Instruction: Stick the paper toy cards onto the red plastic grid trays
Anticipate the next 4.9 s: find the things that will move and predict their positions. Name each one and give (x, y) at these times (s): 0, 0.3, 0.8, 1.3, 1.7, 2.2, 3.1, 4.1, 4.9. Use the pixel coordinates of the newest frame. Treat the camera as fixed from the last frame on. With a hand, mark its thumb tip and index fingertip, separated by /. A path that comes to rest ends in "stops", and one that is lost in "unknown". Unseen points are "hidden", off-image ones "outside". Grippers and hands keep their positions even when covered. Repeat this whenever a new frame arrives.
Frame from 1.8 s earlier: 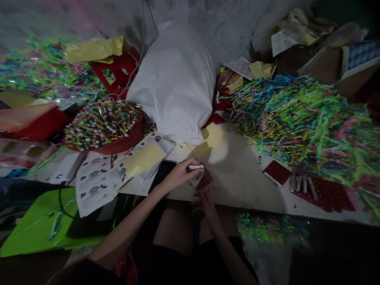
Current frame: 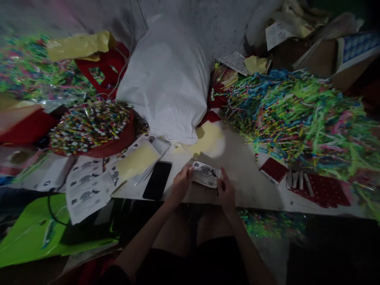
right hand: (218, 180)/(220, 169) (215, 179)/(214, 172) (216, 178)/(215, 173) (214, 180)/(212, 175) (213, 181)/(211, 176) (213, 181)/(210, 175) (211, 183)/(209, 177) (217, 181)/(215, 179) (200, 227)/(197, 216)

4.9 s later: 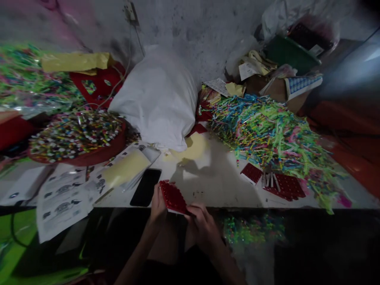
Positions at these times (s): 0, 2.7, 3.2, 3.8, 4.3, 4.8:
red plastic grid tray: (173, 198) (175, 223) (203, 195) stops
right hand: (188, 218)/(185, 208) (175, 247)/(177, 238) (211, 205)/(214, 205) (212, 205)/(215, 205) (211, 204)/(213, 204) (216, 200)/(212, 197)

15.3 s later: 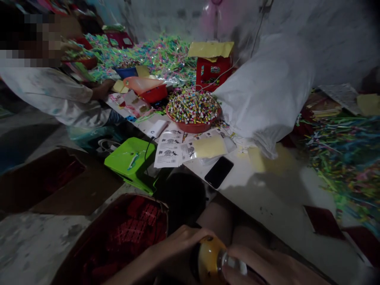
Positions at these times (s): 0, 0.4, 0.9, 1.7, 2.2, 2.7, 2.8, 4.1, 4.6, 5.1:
orange drink bottle with white cap: (214, 260) (218, 257) (221, 260) (217, 237) (206, 241) (191, 198) (190, 198) hidden hidden hidden
left hand: (205, 283)/(219, 239) (209, 276)/(221, 237) (209, 278)/(223, 237) (212, 262)/(213, 225) (198, 265)/(211, 230) (196, 204)/(192, 188) (192, 205)/(191, 189) unknown

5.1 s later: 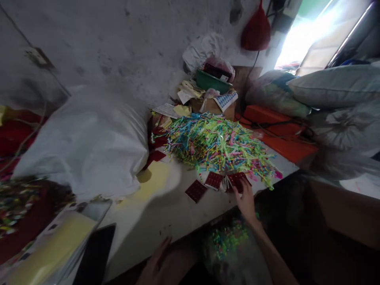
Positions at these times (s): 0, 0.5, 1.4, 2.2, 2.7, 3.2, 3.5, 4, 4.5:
red plastic grid tray: (196, 191) (192, 189) (146, 232) (156, 219) (154, 224) (154, 225) (153, 225) (153, 228) (160, 229)
red plastic grid tray: (214, 180) (213, 181) (175, 208) (173, 216) (176, 218) (177, 216) (177, 217) (176, 217) (171, 209)
small toy stick with green streamer: hidden hidden (193, 175) (193, 175) (188, 180) (183, 187) (171, 195) (185, 191) (173, 191)
left hand: (174, 244)/(178, 228) (209, 192)/(211, 184) (168, 227)/(172, 214) (156, 223)/(155, 213) (173, 228)/(172, 213) (172, 226)/(172, 212) (172, 227)/(171, 212) (173, 231)/(171, 218) (175, 235)/(177, 218)
right hand: (234, 189)/(237, 181) (236, 181)/(236, 175) (195, 209)/(190, 206) (175, 210)/(174, 202) unknown

